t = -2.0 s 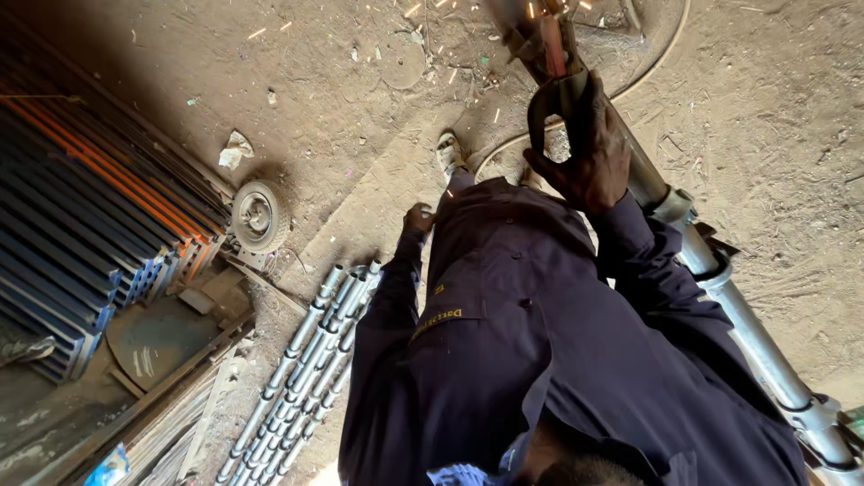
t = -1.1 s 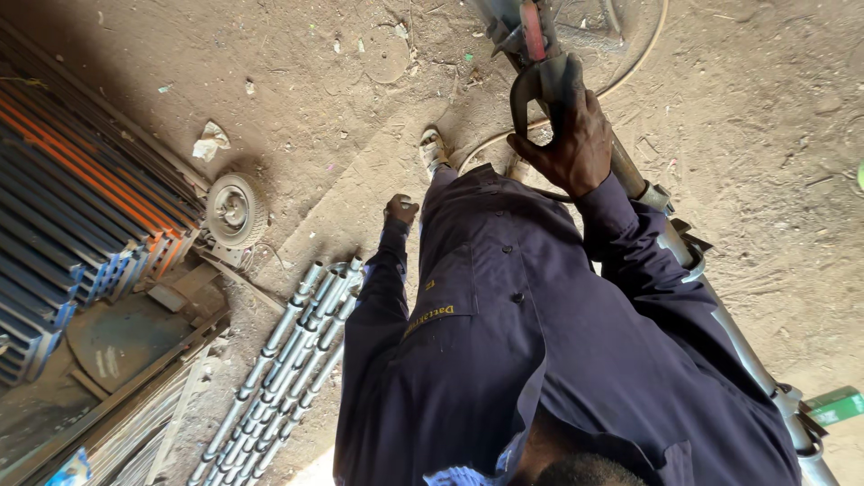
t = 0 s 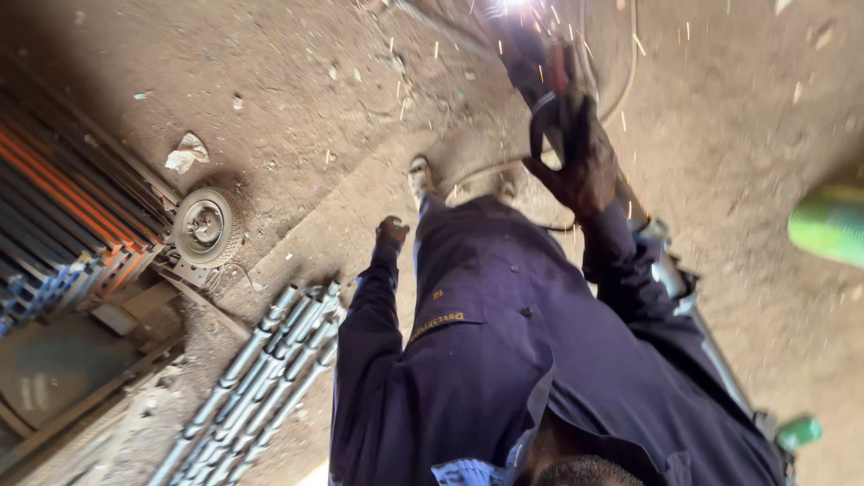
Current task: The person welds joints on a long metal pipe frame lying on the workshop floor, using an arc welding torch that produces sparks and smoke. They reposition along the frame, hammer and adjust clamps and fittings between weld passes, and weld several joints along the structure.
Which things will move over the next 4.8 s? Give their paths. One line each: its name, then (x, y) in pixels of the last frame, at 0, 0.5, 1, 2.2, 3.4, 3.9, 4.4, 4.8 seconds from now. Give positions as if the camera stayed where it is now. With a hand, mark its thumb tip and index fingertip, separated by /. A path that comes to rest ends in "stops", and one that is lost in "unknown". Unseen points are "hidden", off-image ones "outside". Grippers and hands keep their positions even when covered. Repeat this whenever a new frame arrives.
left hand: (413, 216)/(403, 209) (412, 192)/(405, 187) (474, 105)/(484, 89) (555, 1)/(589, 6) (557, 11)/(586, 12) (558, 14)/(587, 12) (551, 8)/(585, 18) (543, 6)/(583, 17)
right hand: (525, 160)/(592, 95) (525, 154)/(593, 83) (531, 150)/(594, 80) (526, 146)/(594, 71) (526, 148)/(591, 72) (527, 149)/(595, 71) (524, 150)/(577, 71) (527, 148)/(589, 75)

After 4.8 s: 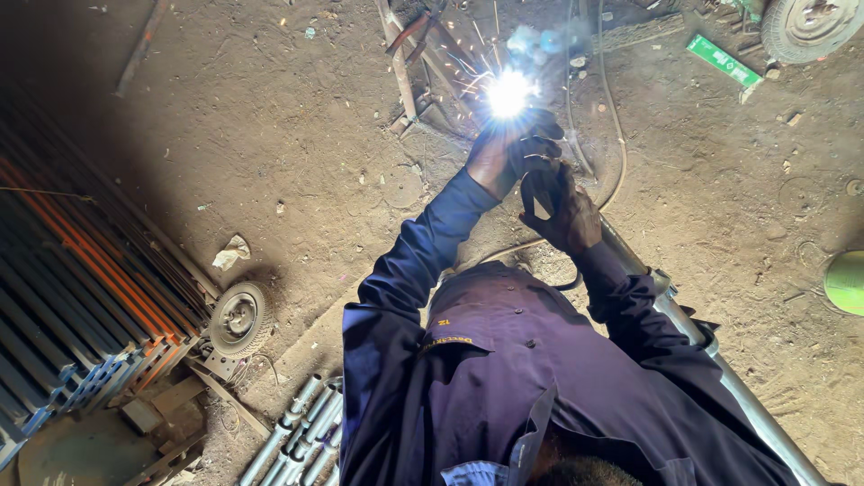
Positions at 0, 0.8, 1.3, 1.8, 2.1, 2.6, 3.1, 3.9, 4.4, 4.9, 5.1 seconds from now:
welding electrode holder with red tip: (541, 173) (541, 174) (542, 173) (542, 174) (540, 174) (541, 175) (570, 199) (513, 258) (557, 211) (573, 290) (576, 312)
left hand: (516, 113)/(547, 118) (521, 116)/(549, 123) (524, 119)/(547, 121) (523, 123)/(544, 124) (522, 124)/(546, 126) (522, 124)/(543, 124) (418, 173)/(432, 177) (464, 221)/(462, 229) (451, 255)/(444, 253) (430, 264)/(422, 265) (425, 223)/(423, 231)
right hand: (523, 218)/(564, 159) (522, 219)/(572, 158) (523, 217)/(568, 158) (522, 214)/(551, 157) (521, 212)/(554, 161) (523, 217)/(572, 159) (544, 241)/(596, 191) (493, 290)/(539, 246) (518, 252)/(583, 212) (542, 320)/(594, 277) (547, 339)/(596, 305)

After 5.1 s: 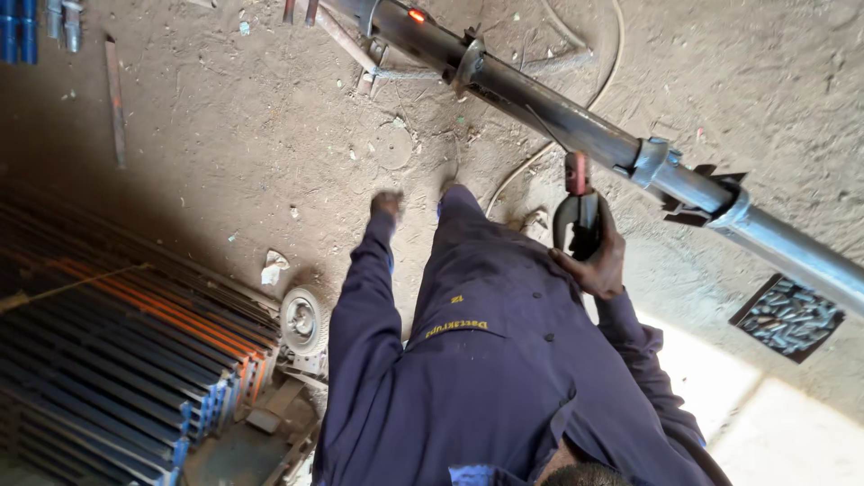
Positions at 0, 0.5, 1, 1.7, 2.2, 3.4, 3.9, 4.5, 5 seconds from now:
welding electrode holder with red tip: (579, 212) (521, 182) (498, 166) (473, 169) (479, 174) (554, 234) (586, 302) (613, 374) (625, 397)
rusty pliers: (298, 9) (298, 9) (298, 9) (298, 9) outside (306, 59) (463, 209) (606, 346) (611, 356)
metal collar ring: (370, 14) (379, 8) (398, 19) (399, 14) (388, 15) stops
left hand: (408, 179)/(410, 187) outside (394, 19)/(395, 18) (399, 14)/(404, 12) (330, 14)/outside (322, 69)/(316, 59) (456, 200)/(471, 190) (555, 336)/(560, 330) (570, 340)/(580, 331)
right hand: (556, 252)/(599, 196) (489, 216)/(554, 171) (460, 198)/(523, 162) (440, 204)/(501, 170) (442, 206)/(503, 174) (521, 259)/(538, 249) (542, 311)/(553, 293) (570, 361)/(580, 355) (573, 383)/(603, 364)

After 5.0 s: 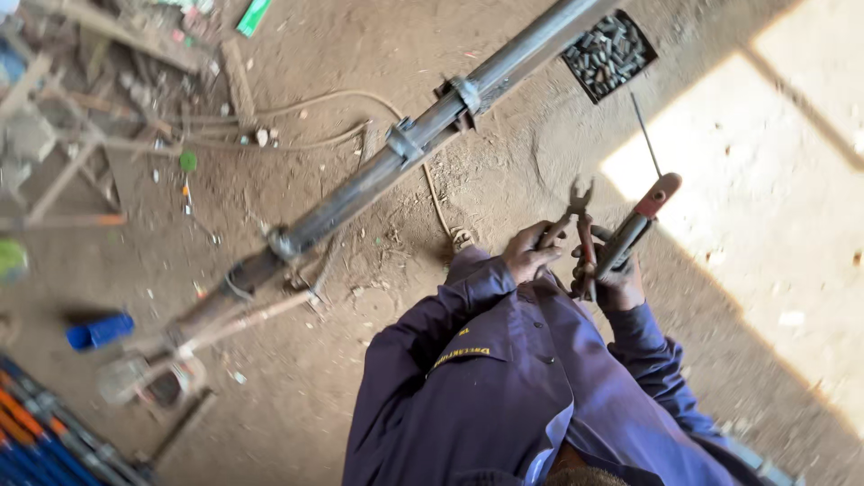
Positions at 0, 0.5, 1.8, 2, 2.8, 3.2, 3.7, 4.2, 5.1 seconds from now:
welding electrode holder with red tip: (629, 228) (591, 243) (673, 186) (672, 189) (676, 153) (589, 149) (552, 187) (550, 205) (544, 210)
rusty pliers: (575, 227) (558, 223) (633, 192) (631, 196) (631, 174) (558, 193) (523, 235) (521, 243) (517, 246)
small metal pin: hidden hidden hidden hidden (535, 135) (463, 205) (450, 233) (472, 229) (476, 227)
left hand: (560, 251)/(560, 238) (533, 247)/(539, 241) (567, 81)/(566, 58) (565, 80)/(571, 35) (553, 133)/(538, 112) (482, 202)/(458, 193) (467, 231)/(436, 215) (478, 232)/(448, 208) (479, 231)/(455, 203)
right hand: (591, 271)/(593, 233) (561, 284)/(560, 249) (655, 231)/(645, 210) (655, 237)/(642, 214) (671, 205)/(640, 178) (613, 203)/(569, 189) (580, 244)/(555, 235) (582, 259)/(555, 244) (577, 264)/(542, 246)

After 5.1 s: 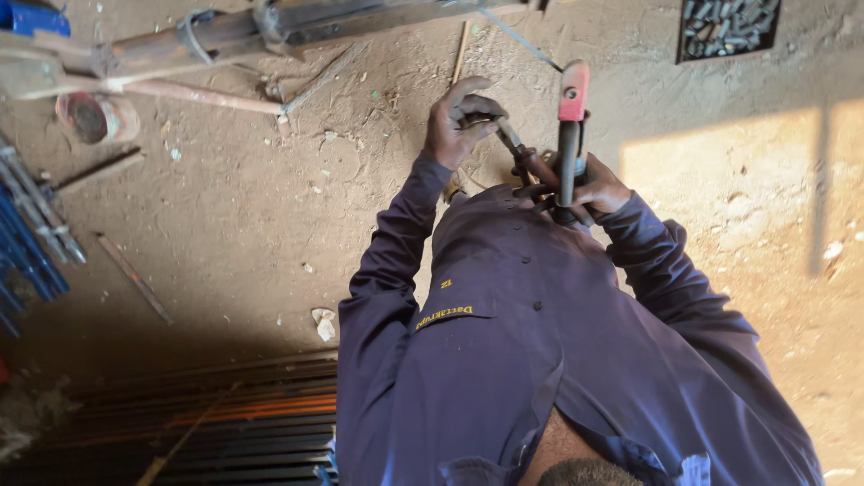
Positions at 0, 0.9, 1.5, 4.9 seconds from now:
welding electrode holder with red tip: (570, 139) (436, 134) (378, 112) (249, 116)
rusty pliers: (525, 158) (417, 139) (287, 172) hidden
small metal pin: (495, 120) (394, 103) (276, 126) hidden
left hand: (496, 127)/(491, 83) (465, 201)/(421, 135) (316, 206)/(271, 170) (182, 49)/(168, 24)
right hand: (565, 205)/(544, 174) (442, 189)/(433, 166) (388, 164)/(393, 127) (243, 164)/(270, 103)

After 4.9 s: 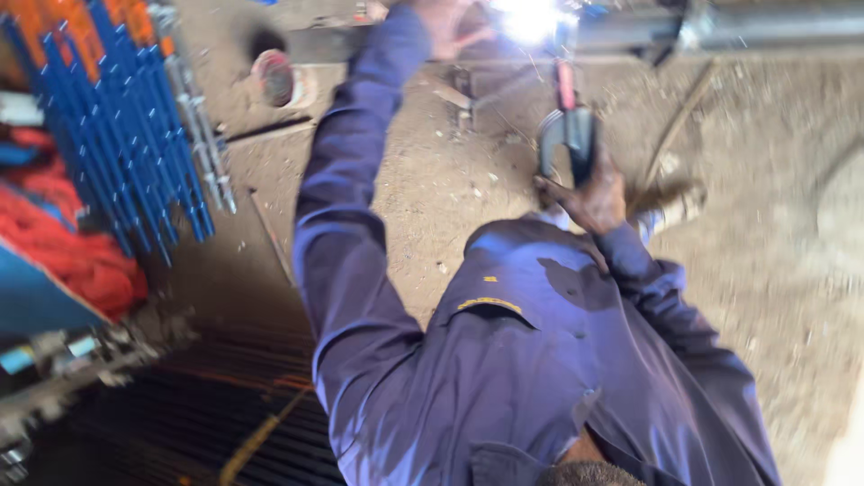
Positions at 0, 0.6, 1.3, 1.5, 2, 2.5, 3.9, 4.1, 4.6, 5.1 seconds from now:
welding electrode holder with red tip: (570, 128) (570, 117) (566, 116) (564, 115) (562, 113) (562, 114) (569, 106) (583, 116) (629, 163) (602, 188)
rusty pliers: hidden outside outside outside outside outside hidden hidden (456, 32) (440, 100)
left hand: (487, 36)/(476, 5) (486, 29)/outside (485, 29)/outside (486, 31)/outside (486, 30)/outside (487, 31)/outside (500, 26)/outside (497, 25)/outside (436, 75)/(437, 41) (445, 133)/(445, 132)
right hand: (538, 183)/(601, 117) (538, 170)/(599, 100) (535, 169)/(596, 100) (535, 168)/(595, 97) (534, 168)/(593, 97) (532, 168)/(591, 98) (540, 166)/(601, 95) (549, 165)/(604, 102) (610, 204)/(619, 187) (590, 226)/(602, 193)

